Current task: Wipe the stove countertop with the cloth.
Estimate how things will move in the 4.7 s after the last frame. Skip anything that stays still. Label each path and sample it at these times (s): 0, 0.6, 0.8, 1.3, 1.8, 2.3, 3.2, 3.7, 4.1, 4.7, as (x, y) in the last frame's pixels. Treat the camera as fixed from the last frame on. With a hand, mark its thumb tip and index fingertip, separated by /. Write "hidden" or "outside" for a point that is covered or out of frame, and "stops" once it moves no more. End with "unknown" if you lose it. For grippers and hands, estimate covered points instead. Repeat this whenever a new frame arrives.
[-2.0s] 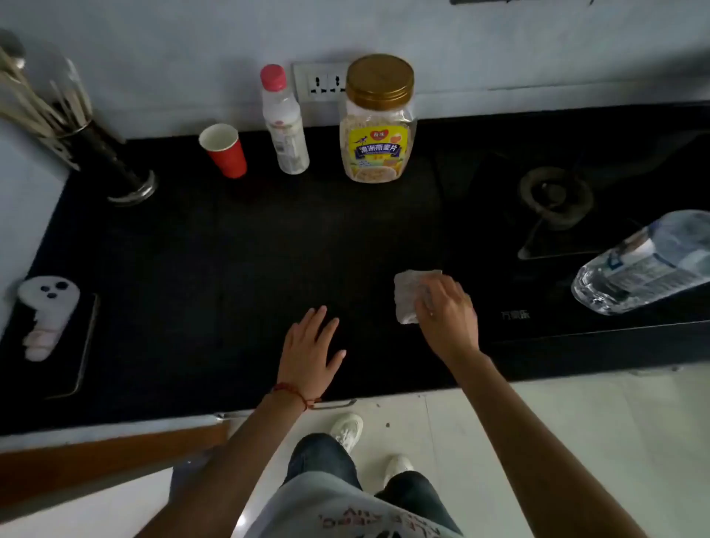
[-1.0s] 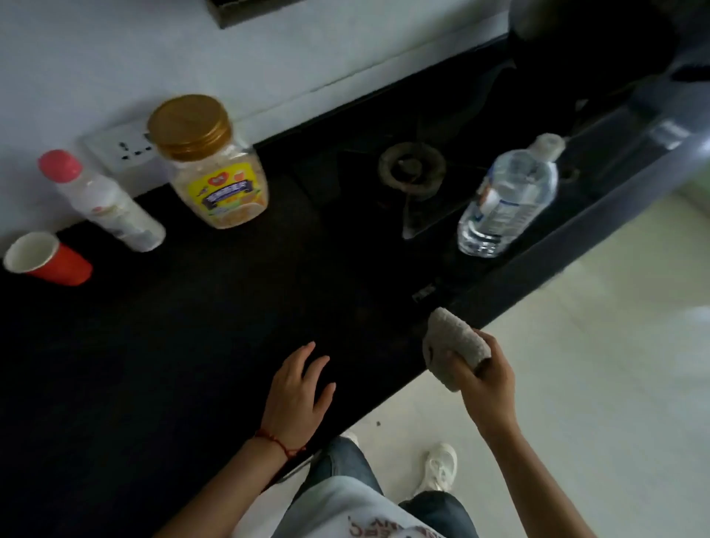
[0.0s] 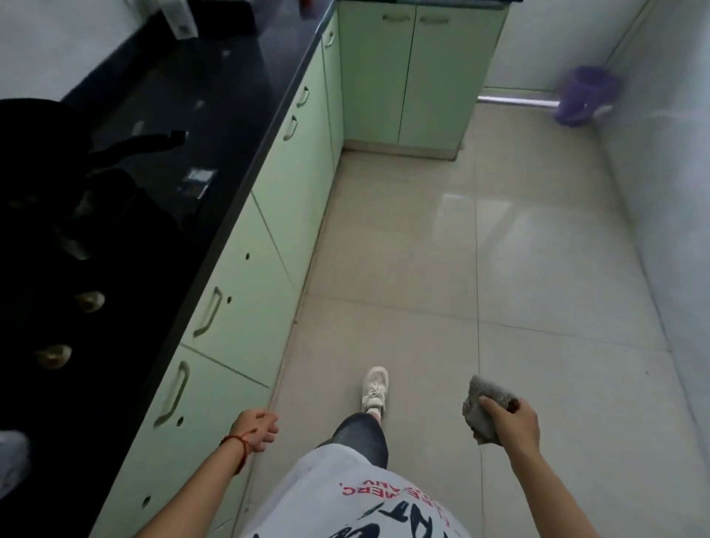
grey cleaning cloth: (486, 409) (516, 255) (520, 214) (475, 117) (448, 76) (387, 52) (243, 1) (240, 54) (238, 56) (230, 55)
left hand: (273, 420)/(275, 427) (382, 209)/(385, 208) (392, 177)/(394, 175) (368, 147)/(370, 148) (364, 76)/(364, 82) (349, 94)/(351, 102) (261, 76)/(243, 80) (264, 81)/(248, 90) stops
right hand: (479, 400)/(491, 400) (510, 249)/(518, 253) (515, 208)/(521, 211) (471, 115)/(475, 115) (443, 76)/(447, 76) (385, 52)/(385, 52) (244, 4)/outside (255, 59)/(237, 54) (254, 59)/(236, 54) (242, 58)/(225, 53)

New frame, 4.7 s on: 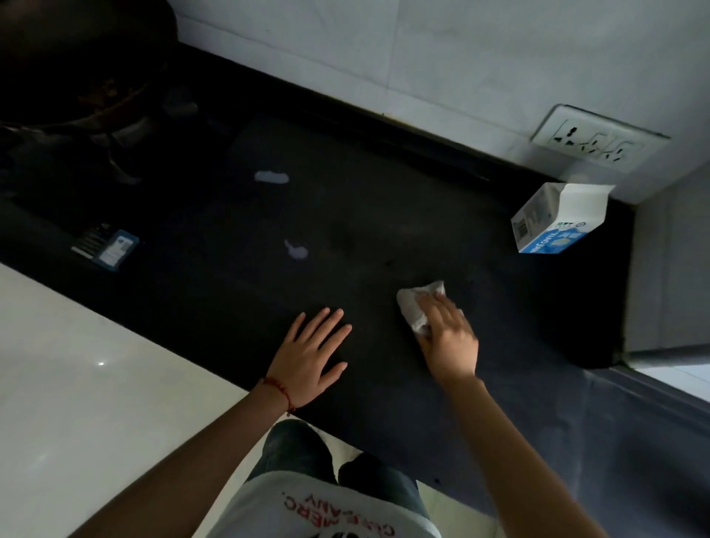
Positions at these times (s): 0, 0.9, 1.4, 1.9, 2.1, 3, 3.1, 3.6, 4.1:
grey cleaning cloth: (419, 306) (285, 252) (294, 225) (276, 188) (260, 211) (270, 166) (264, 162) (271, 153) (239, 176)
left hand: (343, 364)/(344, 329) (208, 290)/(210, 270) (209, 291)/(213, 269) (212, 292)/(214, 267) stops
right hand: (418, 329)/(420, 298) (283, 271)/(285, 244) (287, 240)/(294, 217) (271, 203)/(278, 179) (259, 232)/(257, 203) (267, 180)/(270, 160) (256, 179)/(261, 159) (271, 168)/(275, 146) (244, 193)/(240, 169)

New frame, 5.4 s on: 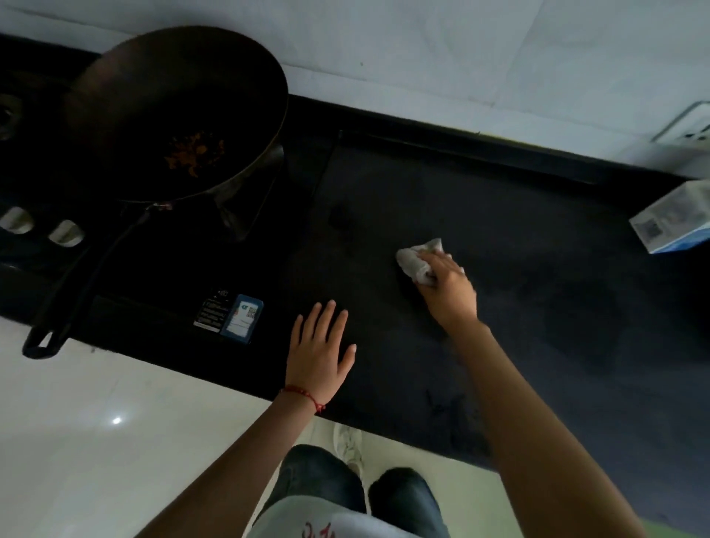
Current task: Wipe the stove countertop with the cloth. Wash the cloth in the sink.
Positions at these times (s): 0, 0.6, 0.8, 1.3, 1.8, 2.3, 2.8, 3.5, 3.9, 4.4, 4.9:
grey cleaning cloth: (419, 262) outside outside outside outside outside hidden hidden outside outside outside
left hand: (350, 350)/(340, 319) (508, 422)/(517, 409) (604, 536)/(605, 530) outside outside outside unknown
right hand: (419, 277)/(418, 250) (688, 523)/outside outside outside outside outside unknown

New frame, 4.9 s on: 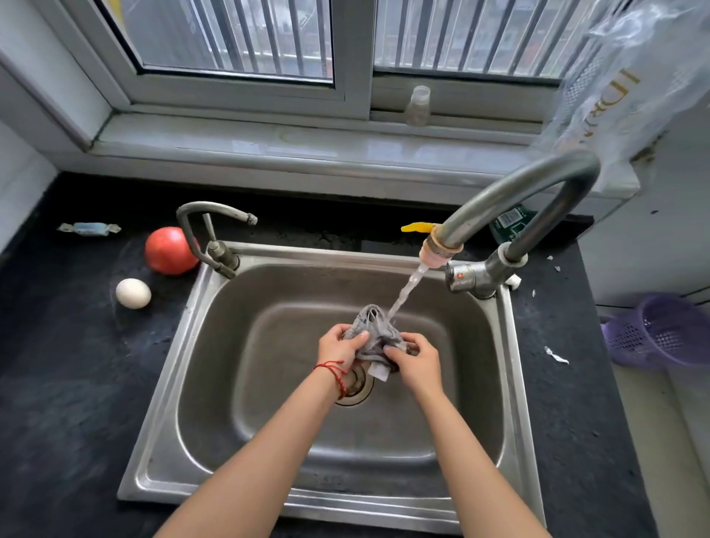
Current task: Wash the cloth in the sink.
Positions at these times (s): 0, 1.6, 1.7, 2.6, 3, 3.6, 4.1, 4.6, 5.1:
grey cleaning cloth: (375, 337) (385, 346) (379, 349) (369, 337) (367, 354) (386, 348) (376, 344) (380, 340) (387, 351)
left hand: (367, 336)/(363, 333) (381, 340)/(379, 329) (377, 336)/(376, 324) (338, 311)/(336, 317) unknown
right hand: (384, 350)/(390, 339) (398, 325)/(386, 339) (391, 332)/(383, 340) (385, 326)/(388, 337) (374, 306)/(376, 332) (412, 302)/(403, 326) (381, 336)/(378, 337) (382, 321)/(381, 331) (395, 303)/(399, 323)

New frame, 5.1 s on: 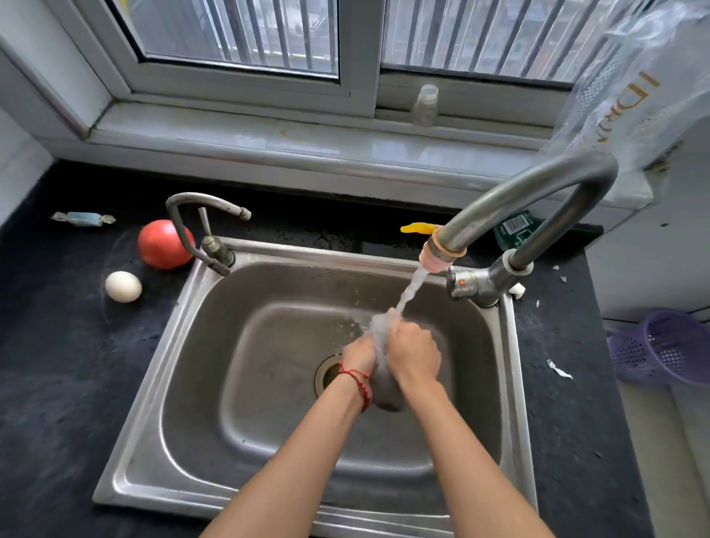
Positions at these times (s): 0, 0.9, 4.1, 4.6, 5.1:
left hand: (377, 329)/(384, 343) (392, 330)/(392, 335) (371, 351)/(369, 341) unknown
right hand: (393, 308)/(397, 329) (383, 343)/(371, 363) (376, 325)/(375, 339) (393, 311)/(392, 331) (401, 302)/(399, 322)

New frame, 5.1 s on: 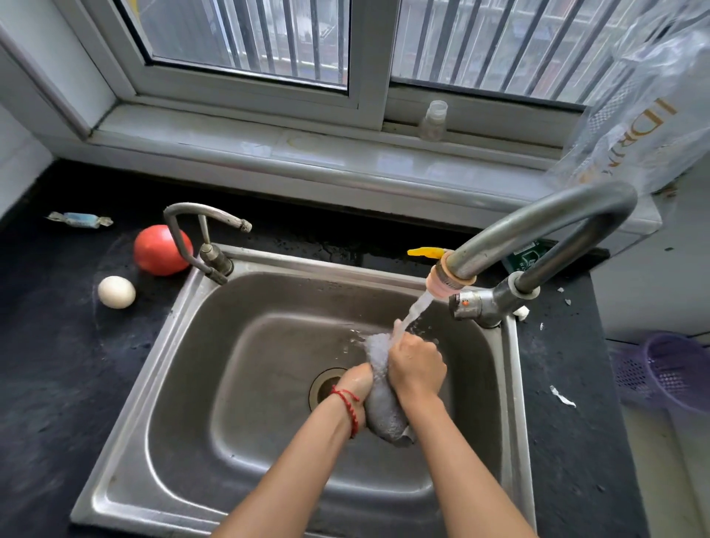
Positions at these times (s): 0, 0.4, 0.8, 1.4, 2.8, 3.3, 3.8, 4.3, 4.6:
grey cleaning cloth: (384, 387) (390, 373) (396, 368) (396, 361) (408, 359) (385, 364) (384, 379) (382, 372) (377, 402)
left hand: (373, 360)/(377, 371) (386, 331)/(410, 359) (391, 358)/(396, 359) (388, 382)/(391, 381) (413, 419)/(420, 367) (413, 380)/(414, 367) (387, 405)/(389, 418) (384, 366)/(372, 376) (397, 384)/(417, 409)
right hand: (402, 320)/(399, 339) (377, 352)/(375, 364) (451, 287)/(462, 292) (412, 369)/(395, 322) (408, 315)/(396, 322) (423, 334)/(356, 329) (376, 350)/(385, 341) (400, 354)/(417, 318) (400, 348)/(404, 343)

